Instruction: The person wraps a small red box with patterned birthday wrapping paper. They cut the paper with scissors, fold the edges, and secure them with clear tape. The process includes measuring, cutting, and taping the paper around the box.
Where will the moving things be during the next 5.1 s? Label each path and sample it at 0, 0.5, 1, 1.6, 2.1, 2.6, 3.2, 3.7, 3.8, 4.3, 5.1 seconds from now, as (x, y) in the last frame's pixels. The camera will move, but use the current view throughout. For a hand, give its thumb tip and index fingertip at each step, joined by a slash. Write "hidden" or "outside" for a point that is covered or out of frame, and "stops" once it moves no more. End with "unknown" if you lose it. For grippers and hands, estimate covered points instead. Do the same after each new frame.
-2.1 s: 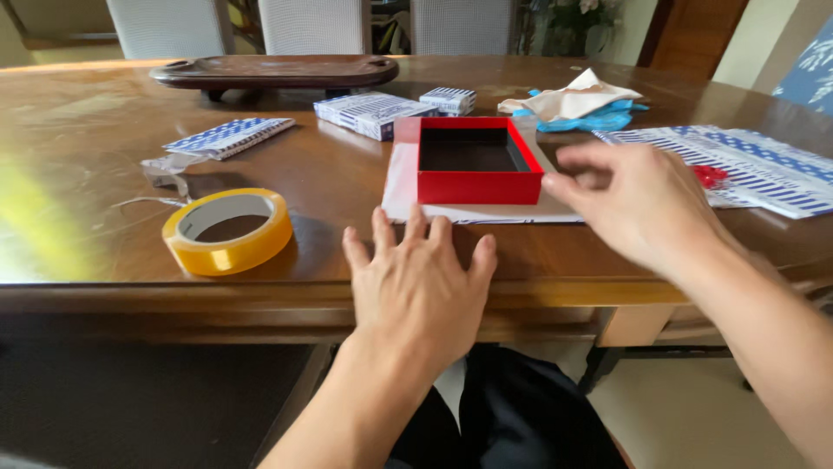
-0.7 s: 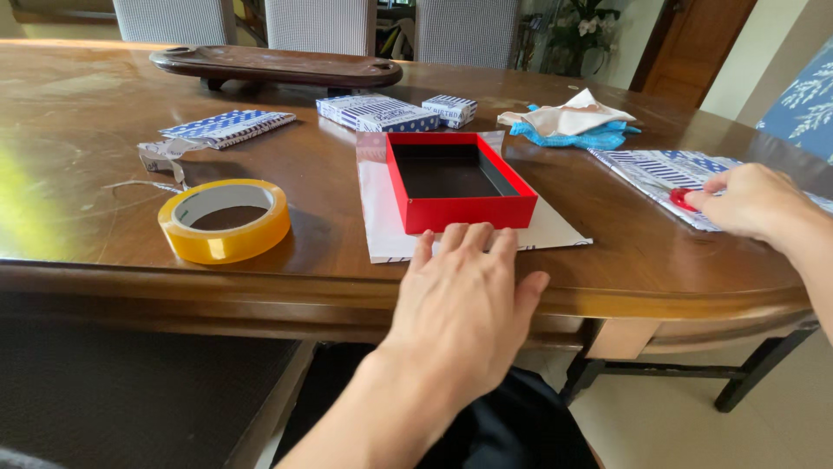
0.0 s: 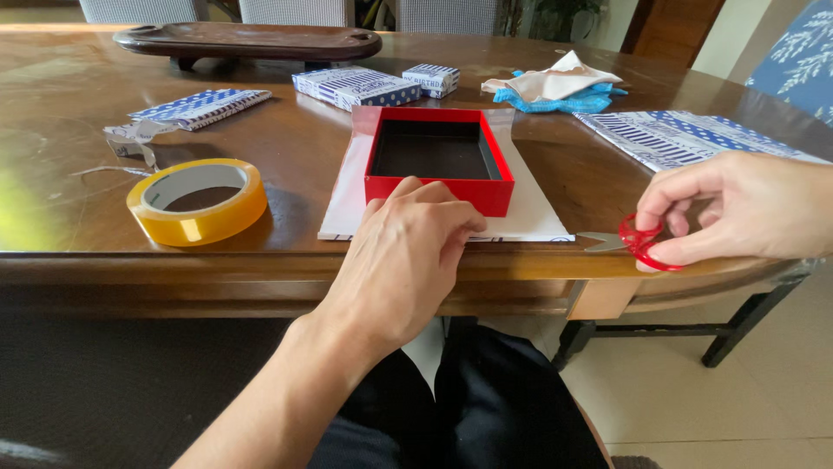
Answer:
red-handled scissors: (631, 242) (630, 258) (603, 273) (602, 274) (596, 272) (598, 269) (598, 270) (606, 274) (610, 275) (605, 278) (600, 280)
open red box: (437, 159) (437, 167) (432, 174) (429, 181) stops
wrapping paper sheet, white side up: (456, 219) (464, 231) (450, 240) (431, 233) (429, 236) (431, 236) (431, 237) (436, 242) (439, 243) stops
left hand: (461, 235)/(479, 224) (470, 245)/(461, 241) (456, 235)/(448, 220) (521, 244)/(541, 264) (519, 251)/(538, 262) (521, 253)/(536, 264) (520, 256)/(536, 264) (505, 256)/(530, 267) (500, 258)/(521, 266) (502, 258)/(524, 268) (509, 258)/(528, 270)
right hand: (659, 256)/(659, 235) (644, 277)/(664, 262) (619, 302)/(644, 288) (611, 297)/(634, 280) (602, 290)/(643, 277) (604, 289)/(645, 273) (603, 289)/(647, 275) (615, 293)/(658, 281) (620, 293)/(662, 282) (612, 298)/(655, 288) (607, 299)/(648, 292)

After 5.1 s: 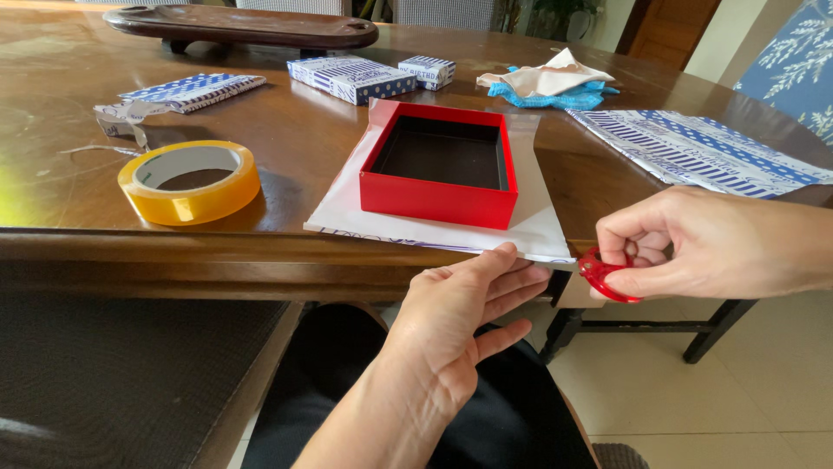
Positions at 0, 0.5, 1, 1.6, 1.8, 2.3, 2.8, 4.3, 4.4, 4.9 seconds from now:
wrapping paper sheet, white side up: (440, 231) (443, 232) (448, 235) (449, 235) (450, 235) (452, 235) (454, 238) (457, 242) stops

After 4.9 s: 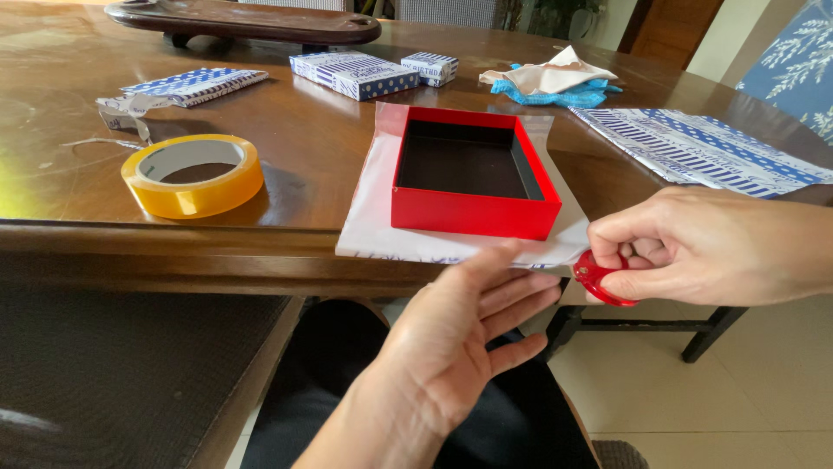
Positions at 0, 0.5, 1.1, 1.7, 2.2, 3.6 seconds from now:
red-handled scissors: (587, 272) (580, 274) (578, 274) (574, 277) (570, 270) (578, 269)
left hand: (509, 248)/(531, 256) (491, 247)/(511, 252) (499, 243)/(519, 254) (505, 248)/(527, 255) (493, 241)/(524, 252) (498, 233)/(546, 255)
right hand: (600, 289)/(650, 279) (593, 296)/(645, 283) (591, 298)/(639, 283) stops

